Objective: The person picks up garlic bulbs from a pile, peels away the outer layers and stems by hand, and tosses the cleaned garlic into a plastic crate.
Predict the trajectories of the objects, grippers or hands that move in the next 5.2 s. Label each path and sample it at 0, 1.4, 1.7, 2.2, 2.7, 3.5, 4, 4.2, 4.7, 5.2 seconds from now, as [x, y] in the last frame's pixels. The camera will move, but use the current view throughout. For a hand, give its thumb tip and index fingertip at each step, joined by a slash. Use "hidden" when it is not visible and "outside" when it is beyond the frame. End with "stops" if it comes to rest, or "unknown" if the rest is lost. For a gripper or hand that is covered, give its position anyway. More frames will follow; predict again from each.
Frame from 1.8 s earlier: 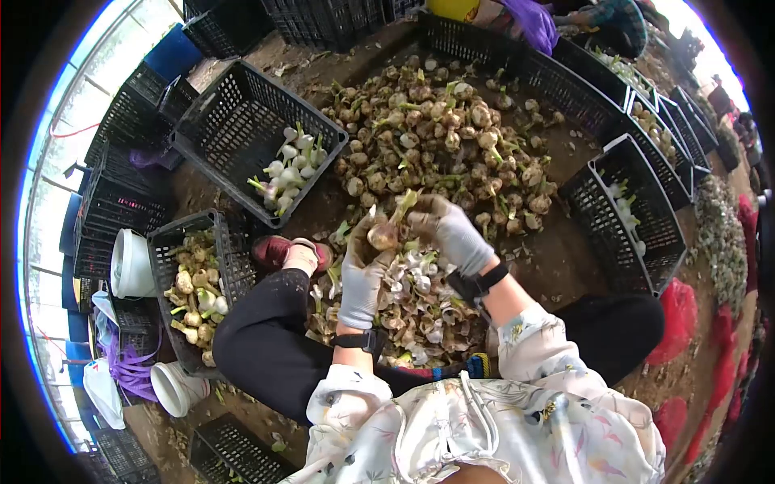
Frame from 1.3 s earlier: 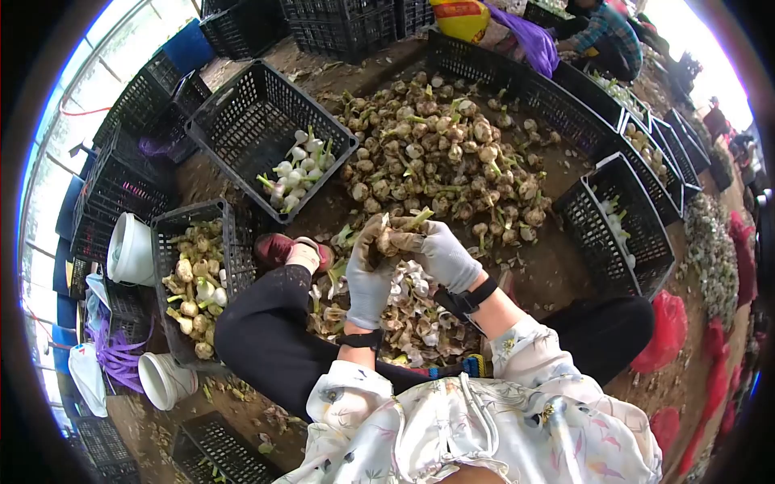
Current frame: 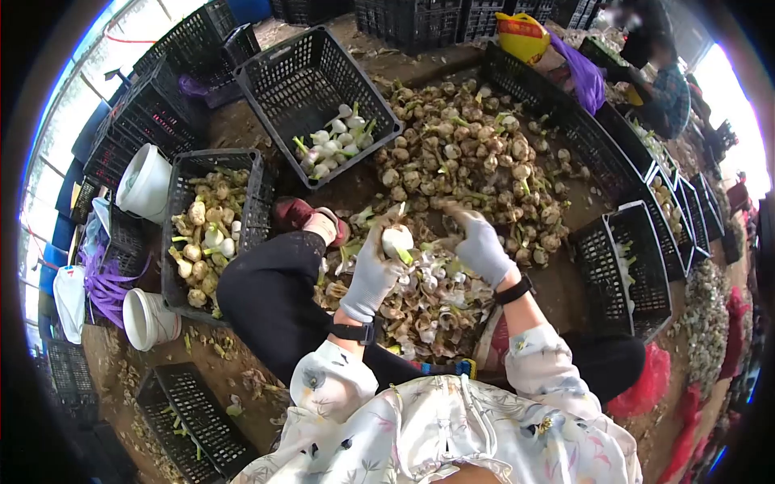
garlic bulb with green stem: [396, 241] [347, 137] hidden hidden hidden hidden hidden hidden hidden hidden
garlic bulb with green stem: hidden hidden hidden [402, 219] [409, 225] [412, 229] [411, 244] [408, 234] [382, 239] [297, 152]
left hand: [408, 256]/[400, 214] [339, 184]/[364, 175] [398, 219]/[397, 221] [408, 225]/[393, 198] [415, 242]/[396, 204] [419, 233]/[405, 203] [429, 251]/[412, 210] [430, 242]/[415, 208] [387, 223]/[399, 218] [392, 209]/[396, 202]
right hand: [445, 237]/[452, 206] [490, 246]/[493, 240] [476, 243]/[477, 235] [427, 205]/[425, 195] [414, 219]/[412, 206] [442, 213]/[435, 206] [432, 240]/[433, 229] [435, 229]/[439, 213] [457, 247]/[459, 241] [533, 233]/[537, 226]

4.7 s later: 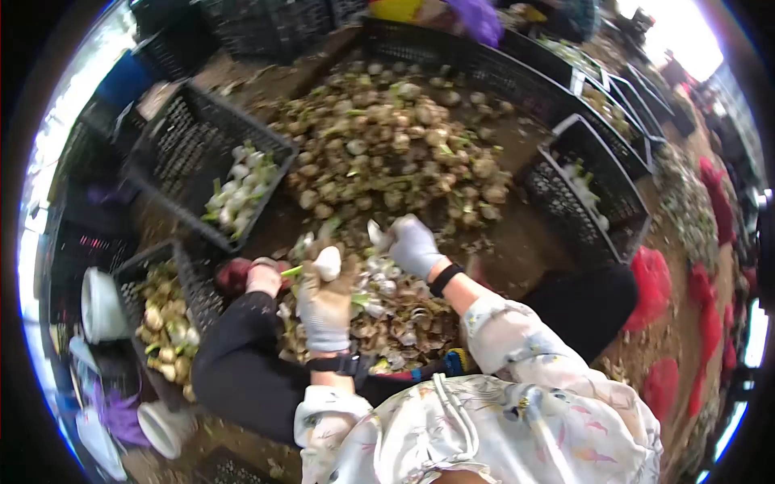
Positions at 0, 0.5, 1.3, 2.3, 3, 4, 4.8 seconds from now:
garlic bulb with green stem: [326, 263] [211, 217] stops
garlic bulb with green stem: hidden [476, 193] [324, 260] [326, 260] [329, 268] [311, 266] [325, 263]
left hand: [304, 267]/[315, 255] [306, 248]/[308, 237] [345, 267]/[311, 244] [333, 269]/[312, 245] [351, 277]/[316, 245] [301, 274]/[295, 257] [296, 264]/[307, 246]
right hand: [393, 249]/[394, 240] [471, 195]/[473, 185] [337, 256]/[326, 245] [352, 253]/[344, 241] [368, 246]/[365, 228] [372, 238]/[367, 216] [412, 272]/[409, 260]

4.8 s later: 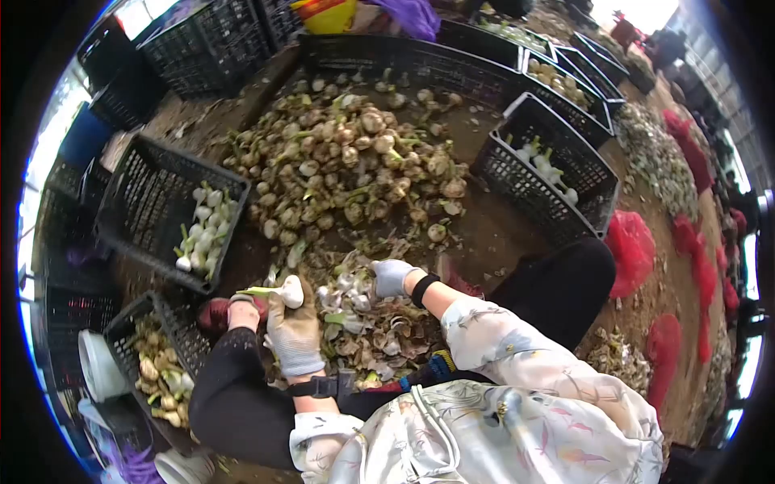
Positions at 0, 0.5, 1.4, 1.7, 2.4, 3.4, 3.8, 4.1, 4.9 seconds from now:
garlic bulb with green stem: hidden hidden [288, 285] [292, 291] [301, 288] [299, 289] [291, 293] [193, 235] hidden
left hand: [262, 299]/[270, 279] [309, 286]/[299, 273] [307, 289]/[275, 276] [312, 295]/[278, 280] [303, 294]/[291, 275] [310, 299]/[284, 277] [268, 298]/[271, 273] [200, 300]/[216, 266] [308, 275]/[286, 254]
right hand: [380, 284]/[375, 272] [445, 215]/[446, 208] [298, 268]/[294, 264] [298, 277]/[292, 274] [326, 273]/[310, 272] [321, 280]/[314, 269] [360, 266]/[360, 258] [422, 233]/[424, 225] [327, 271]/[309, 259]

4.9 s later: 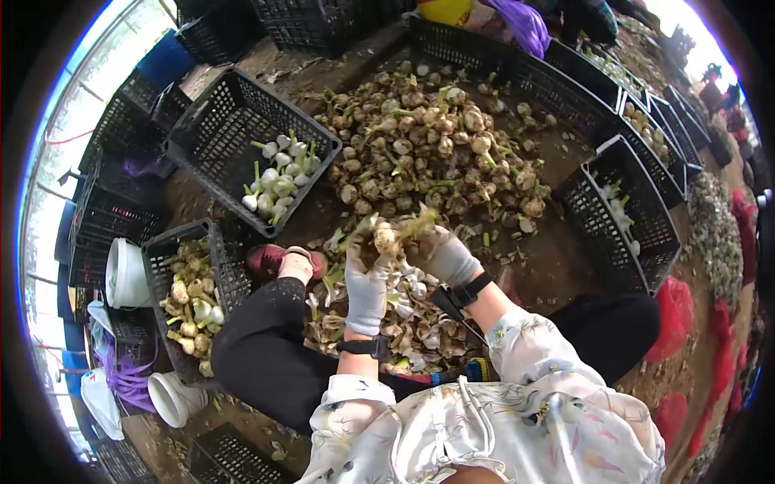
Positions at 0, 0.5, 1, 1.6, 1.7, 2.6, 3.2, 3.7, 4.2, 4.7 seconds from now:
garlic bulb with green stem: [386, 238] [374, 253] [380, 251] [377, 261] [376, 258] [365, 255] [369, 257] [252, 175] hidden hidden
garlic bulb with green stem: hidden hidden hidden hidden hidden hidden hidden hidden [397, 230] [374, 252]
left hand: [393, 248]/[373, 222] [390, 266]/[358, 241] [367, 257]/[363, 236] [385, 274]/[364, 231] [391, 274]/[363, 231] [365, 261]/[355, 248] [349, 260]/[353, 245] [297, 242]/[321, 228] [412, 242]/[387, 214] [393, 265]/[362, 234]
right hand: [406, 250]/[392, 233] [381, 238]/[372, 235] [400, 255]/[391, 244] [438, 234]/[442, 218] [415, 246]/[416, 217] [392, 255]/[390, 237] [418, 244]/[421, 228] [463, 208]/[465, 190] [414, 210]/[405, 212] [390, 249]/[380, 240]

